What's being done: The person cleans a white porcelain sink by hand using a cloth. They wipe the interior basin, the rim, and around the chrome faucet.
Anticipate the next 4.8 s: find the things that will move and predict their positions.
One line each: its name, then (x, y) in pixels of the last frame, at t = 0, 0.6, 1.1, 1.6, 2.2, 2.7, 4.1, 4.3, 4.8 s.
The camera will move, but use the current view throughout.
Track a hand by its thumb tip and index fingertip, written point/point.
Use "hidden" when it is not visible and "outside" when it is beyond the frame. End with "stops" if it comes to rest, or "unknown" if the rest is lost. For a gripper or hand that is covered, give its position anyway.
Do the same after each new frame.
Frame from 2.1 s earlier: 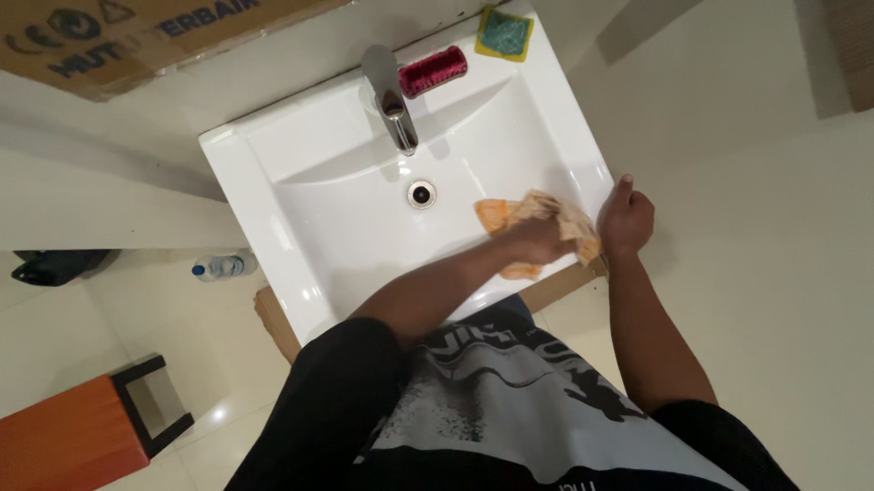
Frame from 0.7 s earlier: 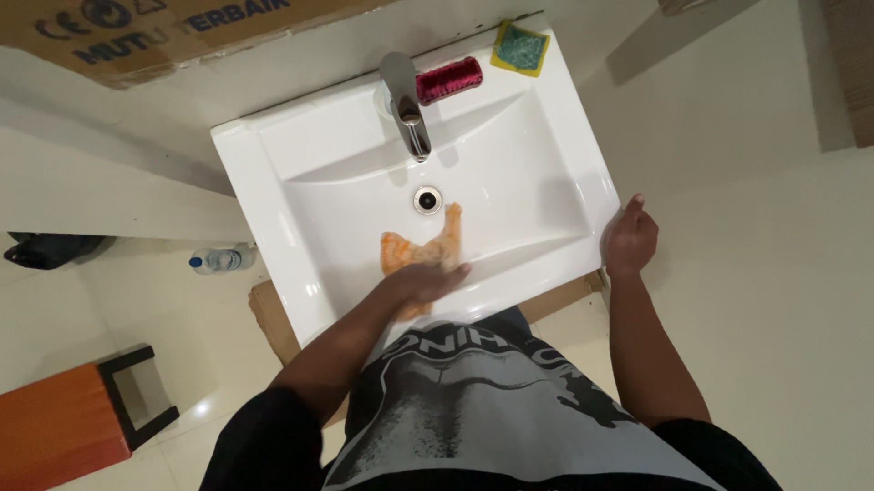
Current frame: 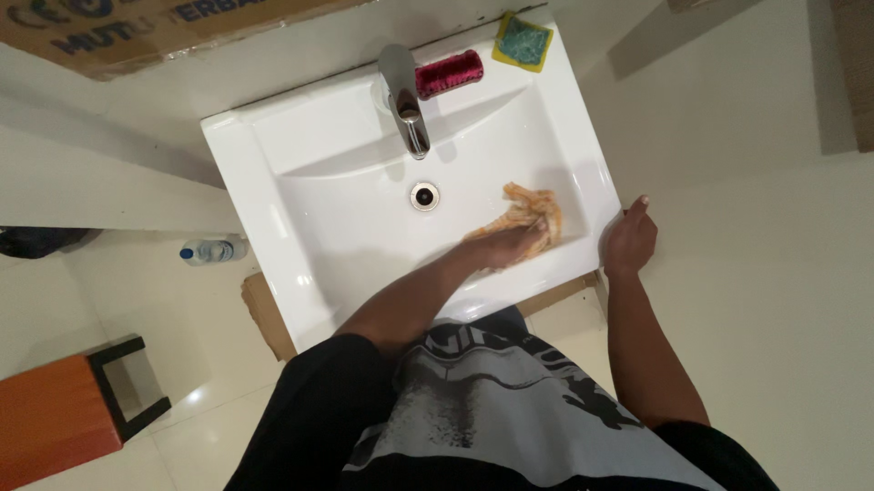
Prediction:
orange cloth: (523, 221) (416, 266) (374, 272) (347, 199) (396, 255) (358, 196) (383, 153) (474, 118) (558, 109)
left hand: (545, 229)/(543, 218) (400, 298)/(378, 313) (353, 309)/(359, 299) (329, 223)/(326, 201) (376, 303)/(388, 285) (345, 214)/(322, 184) (418, 137)/(402, 141) (477, 120)/(480, 127) (569, 143)/(540, 105)

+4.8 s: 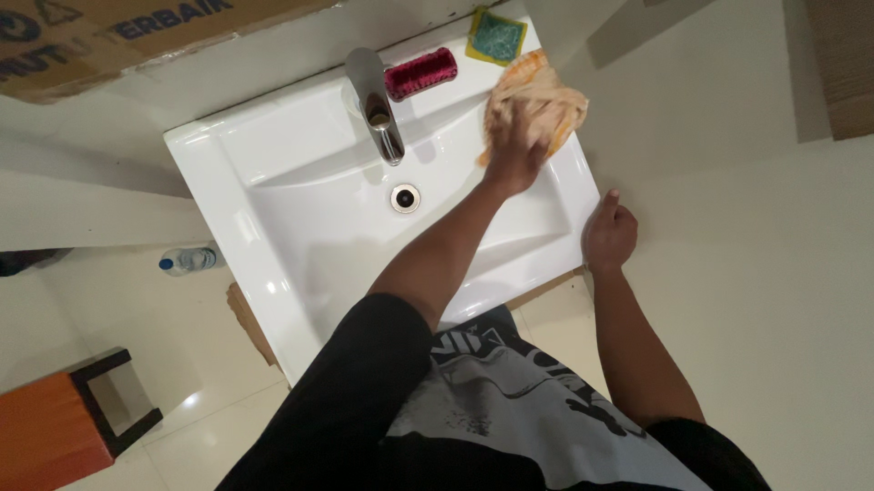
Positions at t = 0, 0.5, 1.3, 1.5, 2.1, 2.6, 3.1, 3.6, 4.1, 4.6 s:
orange cloth: (535, 106) (510, 222) (381, 210) (377, 257) (425, 181) (322, 216) (390, 261) (392, 176) (263, 196) (278, 153)
left hand: (547, 142)/(517, 103) (528, 229)/(526, 228) (392, 236)/(377, 221) (388, 277)/(389, 266) (433, 213)/(431, 185) (331, 240)/(319, 217) (402, 291)/(401, 290) (391, 202)/(391, 181) (264, 213)/(248, 191) (286, 147)/(243, 127)

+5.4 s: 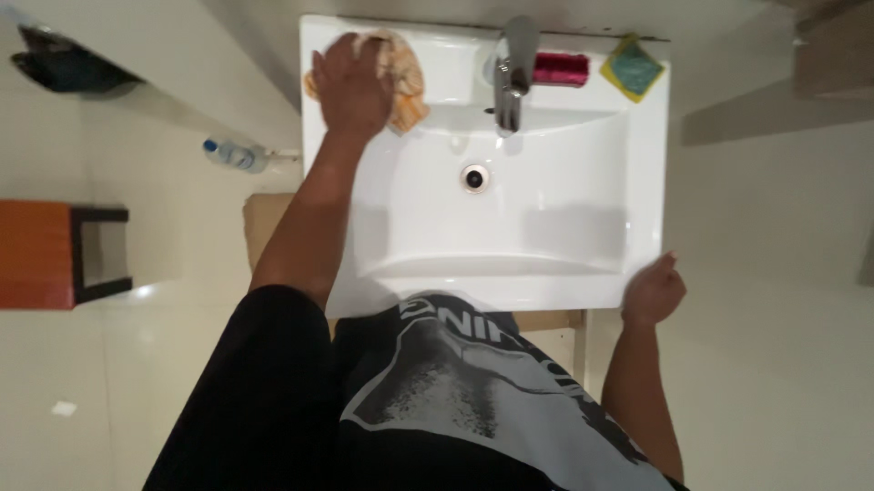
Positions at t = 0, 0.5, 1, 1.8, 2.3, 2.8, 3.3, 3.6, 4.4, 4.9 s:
orange cloth: (382, 76) (351, 179) (373, 81) (410, 140) (587, 150) (474, 198) (486, 188) (450, 158) (524, 156) (386, 164)
left hand: (390, 75)/(374, 37) (355, 191)/(337, 157) (394, 80)/(377, 42) (414, 152)/(390, 122) (608, 155)/(573, 134) (460, 211)/(458, 174) (493, 205)/(500, 179) (446, 183)/(447, 149) (492, 171)/(507, 152) (383, 203)/(373, 167)
right hand: (672, 253)/(647, 285) (671, 255)/(651, 287) (673, 243)/(651, 281) (663, 246)/(647, 270) (662, 245)/(647, 266) (654, 245)/(642, 267) stops

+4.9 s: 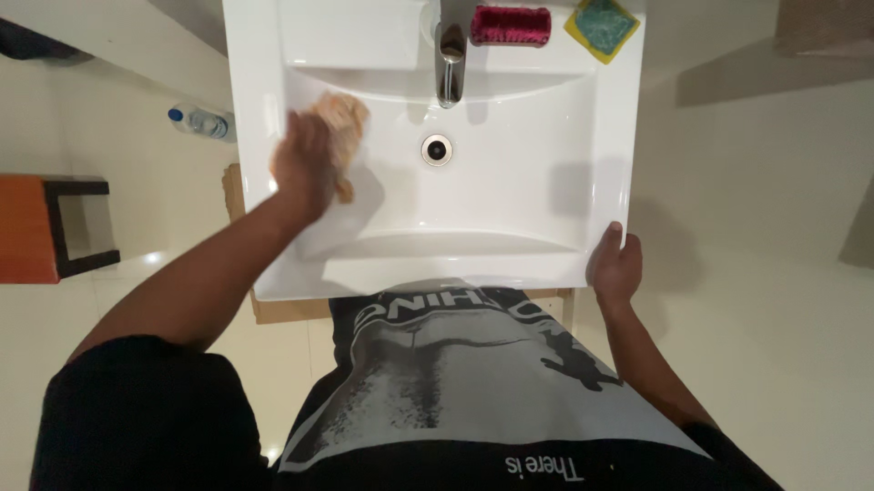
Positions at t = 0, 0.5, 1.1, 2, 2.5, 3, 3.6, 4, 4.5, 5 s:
orange cloth: (330, 136) (460, 224) (387, 231) (304, 89) (366, 225) (377, 211) (403, 204) (357, 189) (442, 184) (328, 157)
left hand: (329, 178)/(317, 139) (467, 236)/(471, 223) (404, 243)/(383, 249) (326, 131)/(318, 80) (354, 248)/(363, 233) (364, 244)/(372, 233) (383, 229)/(385, 210) (337, 215)/(335, 192) (441, 190)/(439, 172) (328, 166)/(279, 128)

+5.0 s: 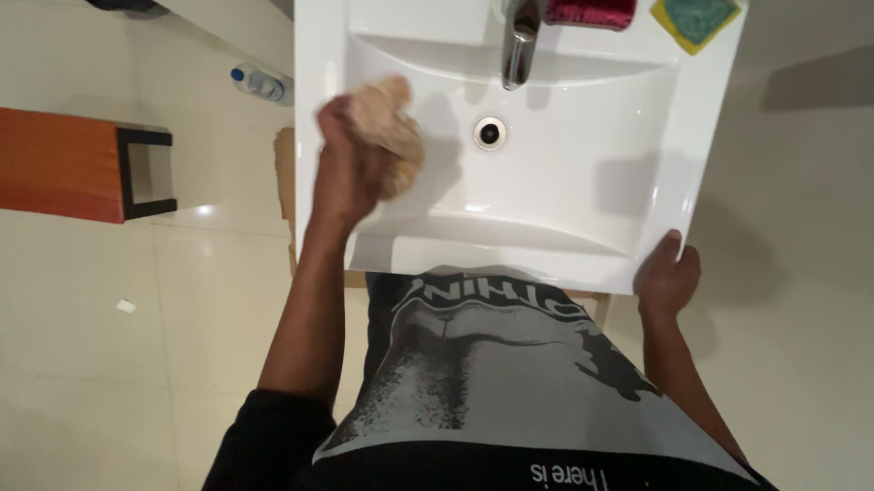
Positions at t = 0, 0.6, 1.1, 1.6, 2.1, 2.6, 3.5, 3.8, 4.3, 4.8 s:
orange cloth: (384, 132) outside (405, 3) (343, 116) (485, 112) (692, 130) (628, 82) (503, 112) (485, 114) (556, 176)
left hand: (383, 142)/(340, 99) outside (430, 19)/outside (372, 164)/(334, 103) (511, 129)/(488, 87) (660, 177)/(694, 129) (608, 130)/(615, 109) (520, 139)/(524, 110) (501, 156)/(507, 116) (535, 187)/(562, 158)

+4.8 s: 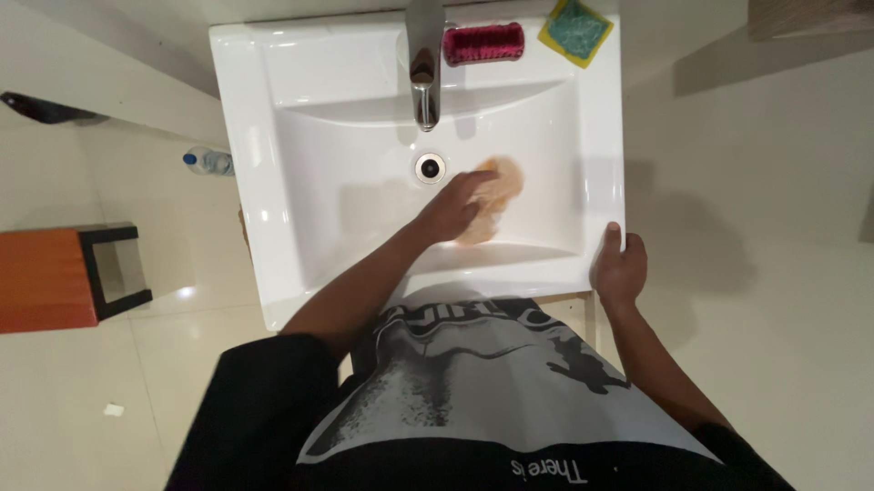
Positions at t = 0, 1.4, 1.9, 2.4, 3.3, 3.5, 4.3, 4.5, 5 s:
orange cloth: (490, 195) (441, 221) (334, 182) (438, 255) (315, 262) (288, 209) (238, 76) (239, 169) (277, 287)
left hand: (474, 209)/(492, 177) (442, 239)/(457, 204) (355, 201)/(354, 191) (438, 254)/(452, 253) (328, 286)/(327, 267) (307, 235)/(291, 205) (246, 86)/(205, 60) (243, 192)/(236, 186) (298, 302)/(276, 275)

